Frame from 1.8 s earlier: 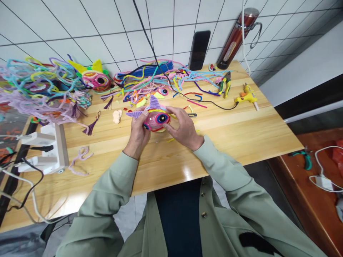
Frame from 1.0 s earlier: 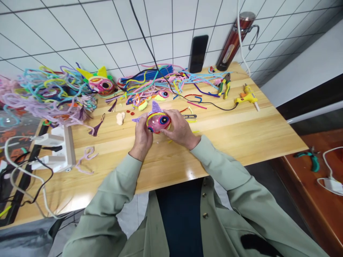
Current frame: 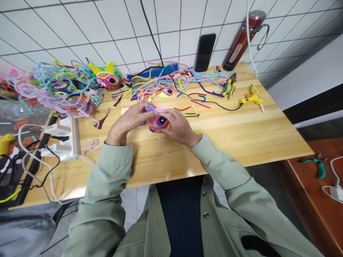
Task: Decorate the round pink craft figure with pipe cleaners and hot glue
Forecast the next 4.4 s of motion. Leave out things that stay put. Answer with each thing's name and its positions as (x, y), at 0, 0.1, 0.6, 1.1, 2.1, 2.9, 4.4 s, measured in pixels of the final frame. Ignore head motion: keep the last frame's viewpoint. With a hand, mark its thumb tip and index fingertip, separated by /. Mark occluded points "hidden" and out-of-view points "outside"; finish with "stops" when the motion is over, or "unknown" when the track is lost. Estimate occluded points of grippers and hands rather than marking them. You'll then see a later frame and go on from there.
left hand: (160, 113)/(155, 111) (159, 114)/(155, 111) (156, 115)/(153, 111) (159, 120)/(153, 113) (157, 120)/(152, 113) (155, 120)/(153, 113) (166, 122)/(163, 115)
right hand: (157, 128)/(155, 115) (157, 129)/(155, 115) (158, 130)/(157, 117) (165, 120)/(162, 119) (162, 116)/(160, 117) (162, 114)/(160, 116) (193, 132)/(192, 129)

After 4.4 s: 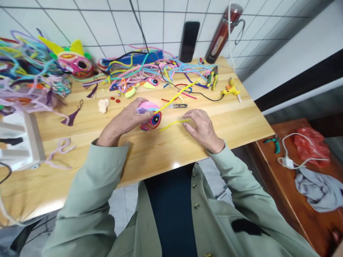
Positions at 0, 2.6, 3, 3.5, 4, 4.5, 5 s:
round pink craft figure: (150, 116) (150, 94) (151, 94) (150, 93) (148, 92) (150, 93) (151, 95)
long yellow pipe cleaner: (179, 94) (163, 59) (161, 58) (154, 52) (159, 48) (173, 53) (172, 63)
yellow and green pliers: (213, 77) hidden (180, 91) (172, 90) (179, 91) (172, 94) (171, 96)
left hand: (155, 112)/(152, 106) (157, 99)/(141, 86) (156, 99)/(140, 86) (154, 96)/(139, 86) (156, 98)/(137, 83) (159, 100)/(140, 84) (161, 101)/(142, 85)

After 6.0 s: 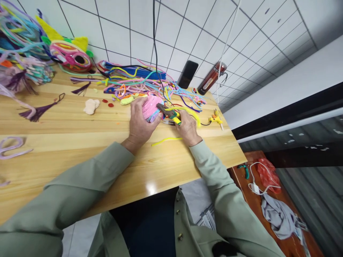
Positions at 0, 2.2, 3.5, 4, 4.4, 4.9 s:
round pink craft figure: (153, 109) (155, 110) (158, 112) (160, 114) stops
long yellow pipe cleaner: (188, 111) hidden (188, 103) (187, 109) (180, 120) (204, 110)
yellow and green pliers: (171, 115) (205, 108) stops
left hand: (161, 116)/(147, 98) (158, 115)/(148, 101) (164, 118)/(152, 102) (166, 122)/(155, 104) (164, 119)/(152, 103) (162, 118)/(153, 103)

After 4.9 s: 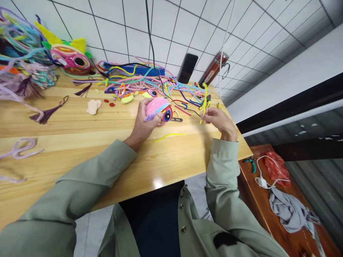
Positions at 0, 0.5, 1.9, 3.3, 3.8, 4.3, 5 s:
round pink craft figure: (160, 111) (159, 112) (162, 116) (162, 114) (156, 120) stops
long yellow pipe cleaner: (204, 104) (199, 118) stops
left hand: (161, 114)/(152, 100) (164, 117)/(154, 101) (166, 117)/(160, 105) (160, 99)/(159, 108) (161, 117)/(153, 109) (158, 116)/(151, 109) (161, 119)/(154, 110)
right hand: (197, 117)/(200, 116) (165, 109)/(170, 103) (164, 113)/(169, 107) (169, 108)/(171, 111) unknown

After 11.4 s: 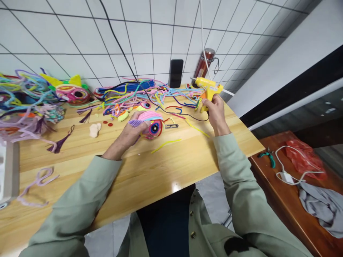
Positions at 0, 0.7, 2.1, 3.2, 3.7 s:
yellow hot glue gun: (209, 87) (173, 114) (170, 121) stops
left hand: (151, 121)/(152, 115) (153, 122)/(152, 116) (156, 123)/(156, 122) stops
right hand: (201, 96)/(204, 98) (176, 125)/(175, 124) (176, 131)/(176, 128) stops

